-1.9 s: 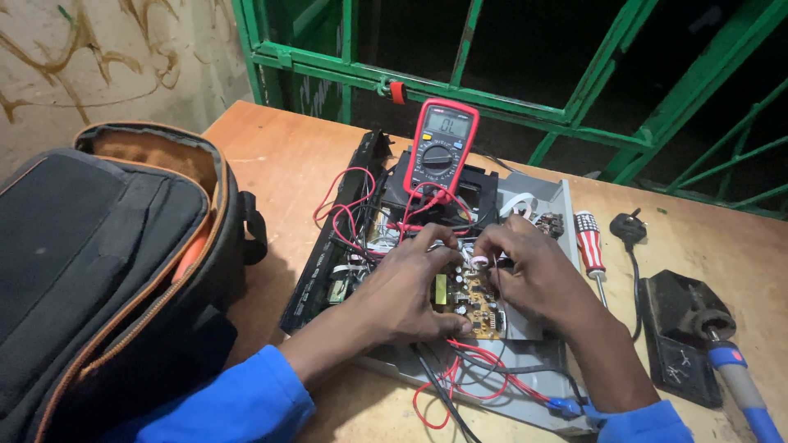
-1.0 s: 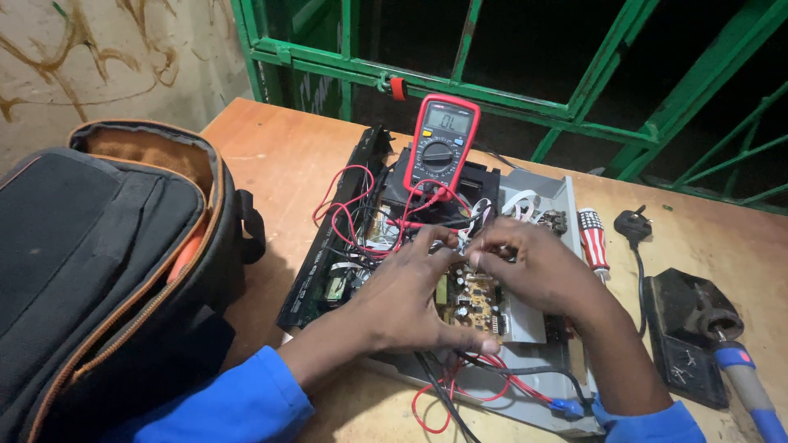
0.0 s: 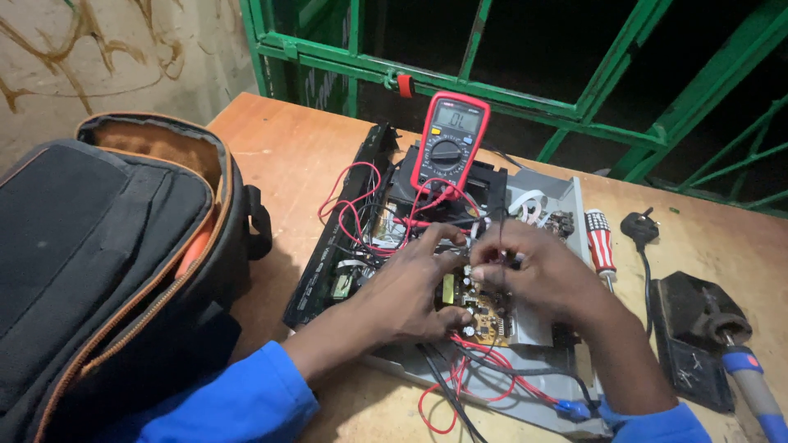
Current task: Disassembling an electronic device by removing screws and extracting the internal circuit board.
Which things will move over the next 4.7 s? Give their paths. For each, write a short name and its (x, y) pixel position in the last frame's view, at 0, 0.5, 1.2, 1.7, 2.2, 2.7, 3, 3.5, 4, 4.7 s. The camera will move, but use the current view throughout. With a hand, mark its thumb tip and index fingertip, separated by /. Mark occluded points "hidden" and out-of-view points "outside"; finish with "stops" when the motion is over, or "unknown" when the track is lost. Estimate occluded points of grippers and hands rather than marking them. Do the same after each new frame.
circuit board with heat sink: (485, 310) (490, 305) (489, 304) (489, 304) (487, 305) (484, 304) (483, 305) (491, 310) (496, 306) (499, 296)
left hand: (467, 314)/(467, 270) (460, 324)/(457, 247) (461, 316)/(461, 236) (456, 309)/(464, 231) (454, 308)/(456, 246) (452, 307)/(456, 251) (452, 307)/(451, 255) (454, 314)/(448, 263) (458, 297)/(434, 260) (456, 285)/(423, 254)
right hand: (473, 267)/(471, 260) (531, 251)/(529, 247) (494, 261)/(474, 257) (489, 269)/(477, 251) (489, 265)/(477, 262) (491, 264)/(481, 263) (487, 263)/(475, 262) (514, 245)/(487, 224) (555, 307)/(542, 252) (537, 348)/(524, 256)

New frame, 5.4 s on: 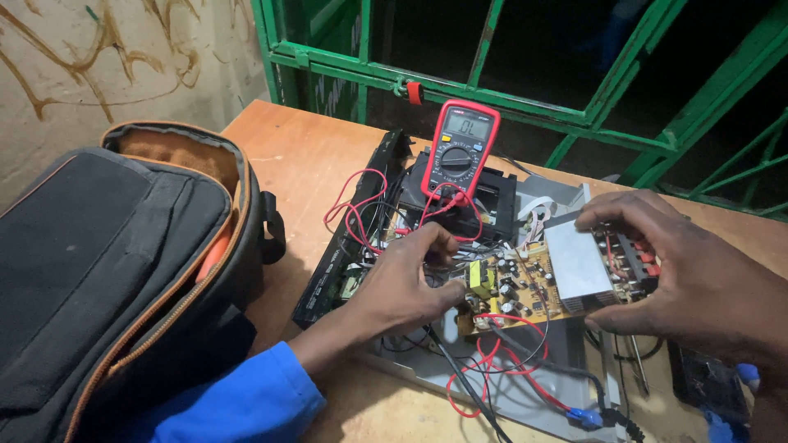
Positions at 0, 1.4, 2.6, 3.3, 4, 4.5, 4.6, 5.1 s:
circuit board with heat sink: (542, 281) (543, 283) (543, 277) (527, 273) (538, 284) (542, 286) (542, 289) (545, 293)
red wire with blue terminals: (513, 359) (509, 361) (517, 364) (519, 366) (535, 378) (543, 381) stops
left hand: (455, 284)/(452, 255) (465, 311)/(467, 273) (455, 267)/(459, 257) (504, 338)/(483, 328) (501, 335)/(487, 323) (499, 338)/(487, 323) (504, 344)/(487, 325) (504, 337)/(489, 328)
right hand: (593, 328)/(580, 230) (598, 335)/(584, 258) (591, 329)/(585, 257) (583, 319)/(555, 245) (587, 327)/(566, 254) (599, 327)/(566, 251) (588, 334)/(570, 258) (605, 339)/(575, 262)

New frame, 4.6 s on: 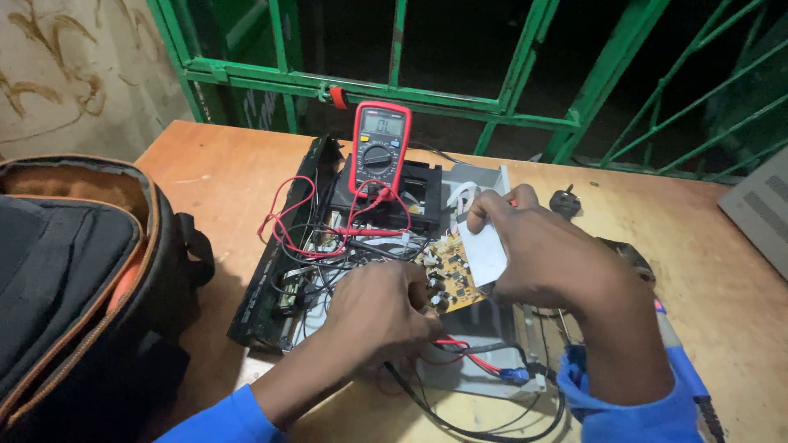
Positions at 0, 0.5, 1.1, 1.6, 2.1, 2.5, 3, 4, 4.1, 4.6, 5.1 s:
red wire with blue terminals: (465, 352) (468, 353) (455, 345) (451, 343) (445, 340) (451, 342) (444, 343) (448, 346) (453, 343) stops
left hand: (433, 325)/(417, 310) (432, 318)/(418, 312) (398, 318)/(415, 316) (426, 319)/(412, 309) (378, 285)/(382, 271) (378, 320)/(409, 317) (439, 310)/(426, 306) (436, 315)/(412, 305) (435, 306)/(416, 303) (418, 309)/(417, 307) (415, 299)/(418, 288)
right hand: (498, 302)/(477, 236) (512, 303)/(481, 239) (504, 308)/(485, 242) (510, 307)/(486, 240) (503, 307)/(486, 241) (505, 306)/(482, 241) (511, 306)/(486, 240) (517, 302)/(482, 240) (512, 300)/(483, 240) stops

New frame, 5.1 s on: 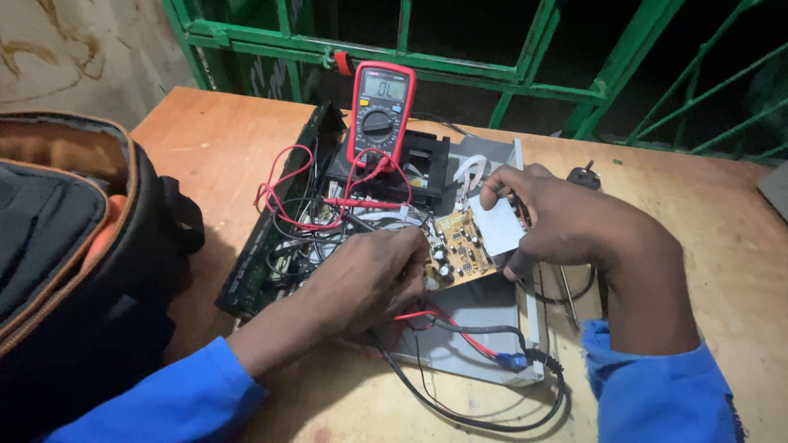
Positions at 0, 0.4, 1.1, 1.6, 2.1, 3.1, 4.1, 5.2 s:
black power cord with white connector: (485, 329) (485, 329) (485, 329) (485, 329) (485, 329) (469, 327) (462, 353) (462, 353)
left hand: (411, 274)/(414, 262) (419, 290)/(402, 292) (414, 289)/(410, 285) (432, 267)/(422, 284) (411, 305)/(425, 291) (382, 292)/(407, 262) (403, 296)/(392, 300) (421, 295)/(420, 290)

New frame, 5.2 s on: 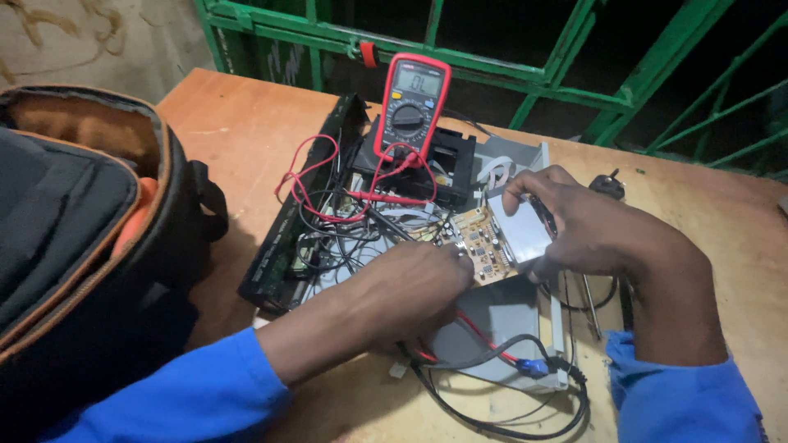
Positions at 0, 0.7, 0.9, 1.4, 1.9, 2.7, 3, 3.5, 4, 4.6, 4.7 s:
circuit board with heat sink: (486, 245) (481, 244) (483, 243) (483, 242) (484, 243) (539, 211) (543, 201) (509, 168) (468, 152) (435, 224) (431, 229)
red wire with blue terminals: (470, 325) (470, 322) (472, 324) (473, 321) (475, 320) (447, 316) (440, 312) stops
left hand: (447, 293)/(445, 288) (437, 297)/(427, 290) (433, 306)/(421, 287) (430, 293)/(422, 280) (437, 294)/(455, 282) (400, 275)/(407, 259) (419, 266)/(428, 203) (453, 215)/(437, 202) (400, 115)/(414, 162) (370, 177)/(376, 236) (372, 178)/(378, 238)
right hand: (536, 272)/(509, 219) (552, 255)/(510, 223) (544, 268)/(508, 220) (540, 277)/(510, 220) (539, 271)/(507, 222) (601, 245)/(605, 161) (606, 216)/(617, 136) (600, 110)/(584, 129) (568, 127)/(545, 189) (501, 216)/(499, 241) (494, 227)/(517, 243)

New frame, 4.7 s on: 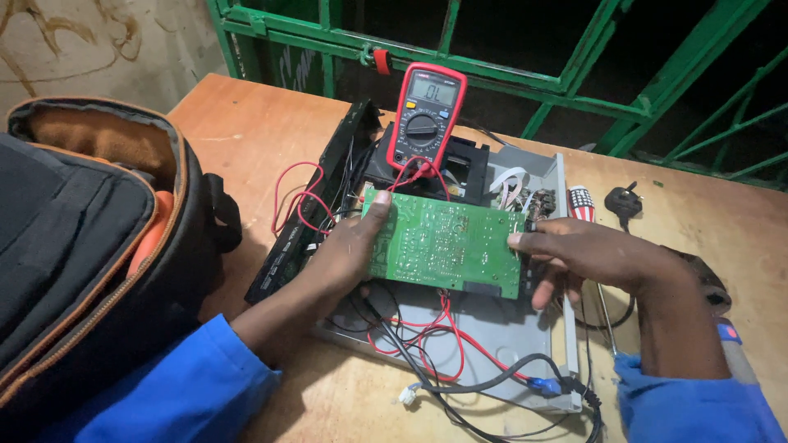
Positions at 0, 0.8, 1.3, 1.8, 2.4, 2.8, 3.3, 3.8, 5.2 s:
circuit board with heat sink: (443, 242) (452, 241) (460, 207) (458, 216) (442, 300) (456, 316) (465, 339) (473, 366) (427, 342)
open grey player chassis: (427, 261) (427, 261) (427, 261) (427, 261) (427, 261) (434, 233) (419, 206) (408, 190) (406, 185)
left hand: (385, 191)/(389, 250) (397, 203)/(387, 247) (407, 173)/(406, 217) (431, 193)/(405, 204) (406, 357)/(390, 237) (417, 362)/(397, 257) (421, 375)/(419, 273) (434, 411)/(423, 304) (409, 388)/(421, 280)
right hand: (507, 242)/(530, 258) (514, 237)/(541, 253) (520, 204)/(537, 223) (519, 208)/(524, 237) (498, 292)/(495, 289) (548, 258)/(569, 235) (548, 231)/(547, 203) (531, 209)/(530, 182) (415, 321)/(425, 301)

